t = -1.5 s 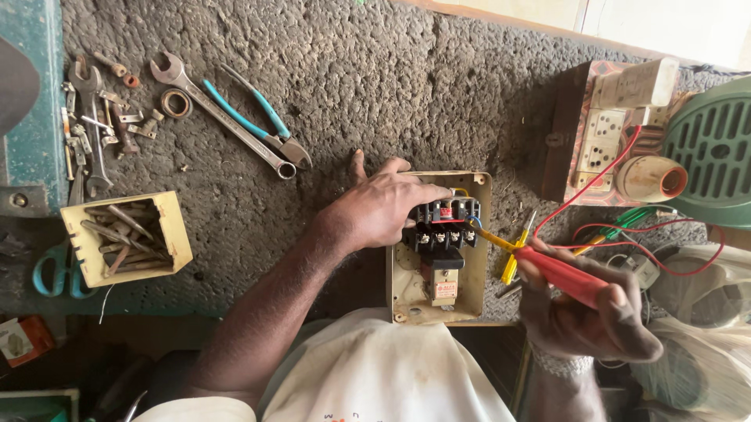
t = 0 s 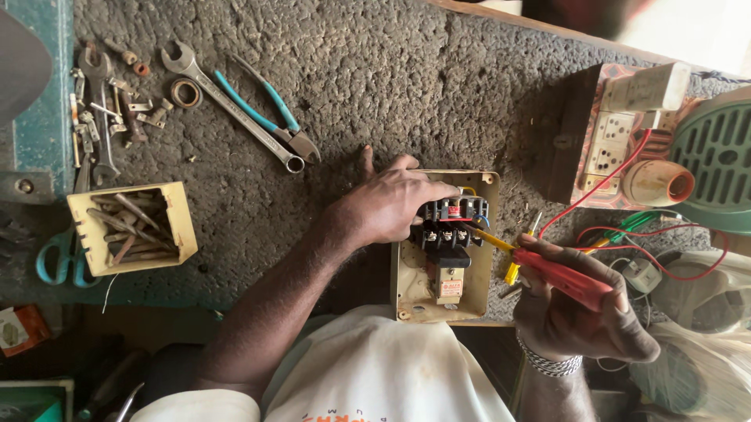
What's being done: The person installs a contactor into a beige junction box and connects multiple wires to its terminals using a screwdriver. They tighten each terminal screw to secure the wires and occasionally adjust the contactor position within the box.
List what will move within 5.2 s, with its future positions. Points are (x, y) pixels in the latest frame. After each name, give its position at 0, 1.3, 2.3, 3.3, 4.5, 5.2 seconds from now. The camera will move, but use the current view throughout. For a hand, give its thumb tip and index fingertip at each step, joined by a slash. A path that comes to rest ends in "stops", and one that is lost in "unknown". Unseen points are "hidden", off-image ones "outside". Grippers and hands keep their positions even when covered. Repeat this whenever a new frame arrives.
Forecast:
red-handled screwdriver with yellow shaft: (536, 263) (533, 256) (523, 267) (522, 265) (514, 265) (513, 259)
right hand: (538, 263)/(611, 303) (525, 250)/(617, 275) (528, 277)/(596, 301) (541, 275)/(601, 299) (515, 266)/(584, 291) (509, 264)/(587, 289)

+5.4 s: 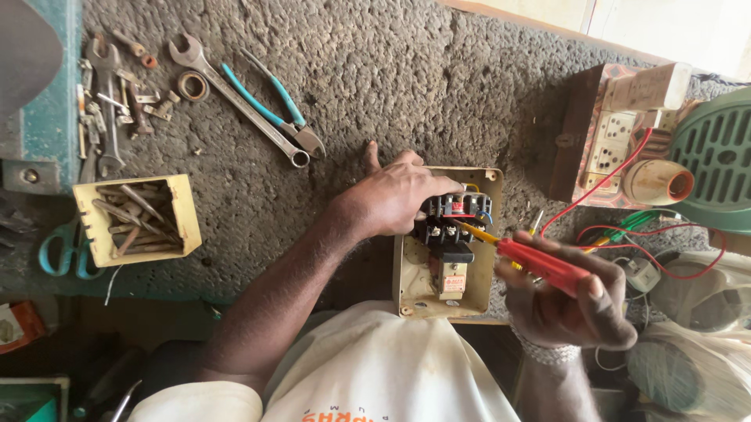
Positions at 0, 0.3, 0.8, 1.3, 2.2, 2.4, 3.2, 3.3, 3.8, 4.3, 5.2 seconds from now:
red-handled screwdriver with yellow shaft: (520, 254) (522, 251) (519, 257) (515, 265) (511, 265) (504, 255) (496, 270) (494, 269) (498, 271) (488, 269) (462, 242)
left hand: (415, 221)/(460, 188) (414, 219)/(459, 188) (415, 219)/(461, 188) (416, 223)/(464, 190) (418, 223)/(467, 190) (418, 223)/(466, 190) (423, 223)/(461, 189) (419, 221)/(458, 188) (423, 224)/(460, 189) (423, 223)/(460, 189) (378, 189)/(421, 168)
right hand: (506, 260)/(594, 284) (508, 254)/(597, 279) (514, 254)/(600, 285) (510, 262)/(584, 278) (503, 259)/(605, 299) (490, 268)/(575, 292) (496, 273)/(561, 300) (496, 274)/(558, 300) (499, 273)/(566, 304) (483, 280)/(540, 300) (439, 246)/(471, 248)

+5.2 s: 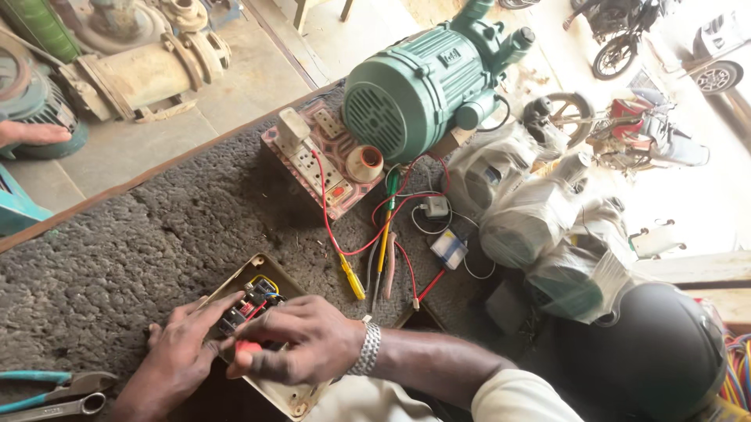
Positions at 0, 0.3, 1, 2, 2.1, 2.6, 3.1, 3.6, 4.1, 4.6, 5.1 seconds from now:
red-handled screwdriver with yellow shaft: (246, 348) (234, 347) (230, 338) (272, 314) (274, 306) (271, 297) (244, 317) (267, 302) hidden hidden hidden
left hand: (219, 342)/(236, 293) (211, 337)/(228, 292) (213, 336)/(230, 286) (245, 320)/(239, 289) (249, 318)/(245, 289) (253, 306)/(246, 275) (246, 305)/(234, 272) (242, 309)/(238, 281) (219, 329)/(229, 293) (221, 328)/(230, 296) (216, 327)/(226, 290)
right hand: (248, 361)/(236, 357) (238, 365)/(221, 362) (242, 365)/(220, 346) (295, 316)/(258, 320) (293, 301)/(262, 302) (288, 294)/(267, 282) (266, 317)/(235, 304) (288, 305)/(258, 290) (260, 363)/(204, 360) (243, 369)/(196, 343) (235, 358)/(216, 330)

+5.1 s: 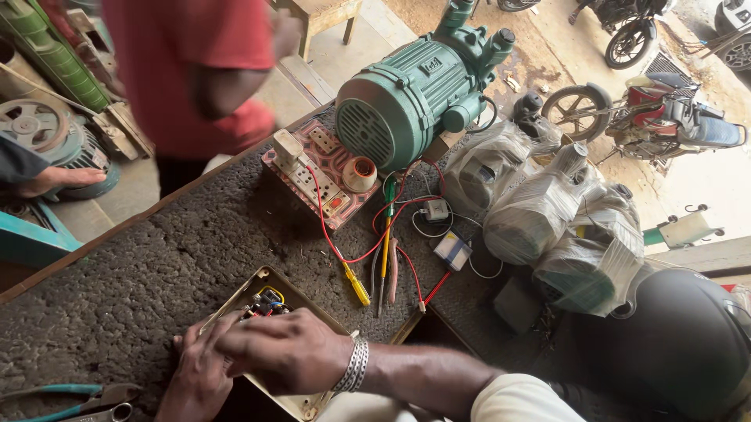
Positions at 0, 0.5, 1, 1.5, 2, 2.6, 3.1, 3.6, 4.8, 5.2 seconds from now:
red-handled screwdriver with yellow shaft: hidden (277, 315) (331, 311) (370, 325) (300, 335) (300, 329) (293, 324) (319, 323) (293, 326) (311, 312)
left hand: (234, 345)/(241, 309) (245, 345)/(240, 314) (260, 360)/(247, 327) (265, 366)/(259, 321) (257, 362)/(259, 321) (255, 356)/(262, 314) (257, 356)/(257, 313) (256, 355)/(257, 312) stops
right hand: (244, 372)/(222, 345) (276, 320)/(269, 302) (351, 319)/(365, 294) (401, 296)/(368, 307) (318, 334)/(323, 310) (314, 329)/(321, 300) (307, 316)/(305, 281) (341, 293)/(312, 305) (301, 319)/(317, 290) (318, 315)/(349, 271)

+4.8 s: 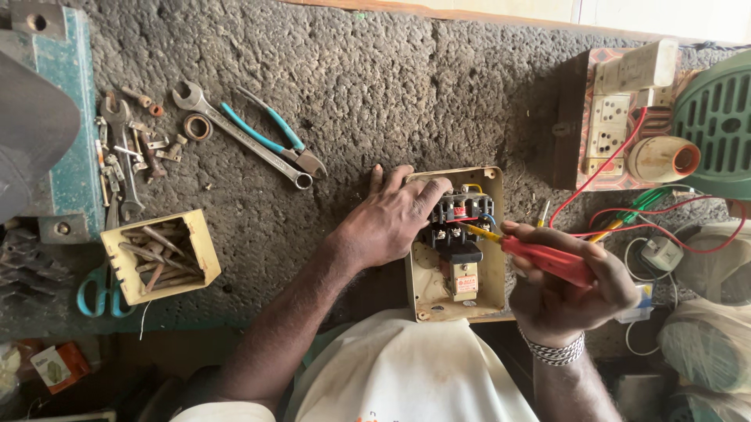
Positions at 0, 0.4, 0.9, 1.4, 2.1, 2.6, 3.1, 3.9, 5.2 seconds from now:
red-handled screwdriver with yellow shaft: (522, 251) (550, 255) (548, 253) (543, 253) (533, 254) (525, 254) (542, 262) stops
right hand: (531, 250)/(598, 252) (556, 265)/(646, 264) (550, 256)/(635, 267) (535, 260)/(611, 268) (529, 267)/(583, 260) (568, 269)/(532, 245) (547, 261)/(599, 268) (597, 268)/(569, 240) (544, 308)/(567, 288)

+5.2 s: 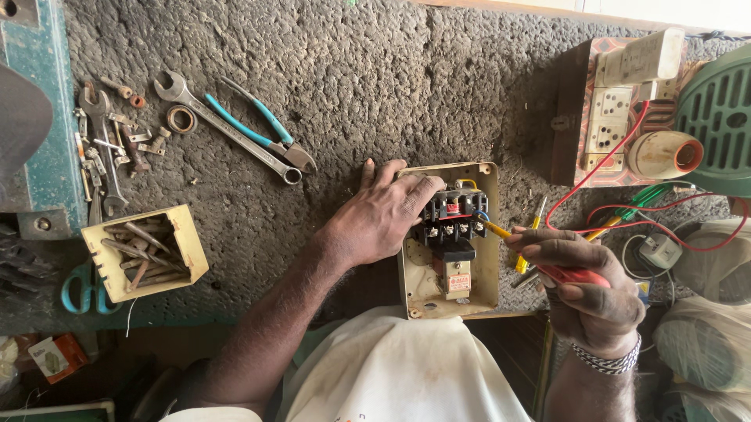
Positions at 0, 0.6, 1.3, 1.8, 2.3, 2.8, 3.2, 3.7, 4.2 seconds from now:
red-handled screwdriver with yellow shaft: (542, 263) (539, 254) (534, 257) (531, 252) (712, 323) (534, 235) (521, 222) (512, 223) (593, 329)
left hand: (410, 211)/(437, 177) (403, 210)/(437, 179) (411, 209)/(439, 178) (411, 204)/(434, 177) (414, 191)/(434, 165) (475, 174)/(484, 175) (457, 168)/(461, 160) (472, 176)/(470, 164) (465, 175)/(456, 169)
right hand: (540, 308)/(564, 290) (530, 261)/(608, 278) (529, 256)/(552, 263) (534, 239)/(576, 245) (674, 298)/(728, 277) (468, 233)/(489, 190) (464, 198)/(481, 195) (489, 200)/(505, 188) (596, 314)/(610, 301)

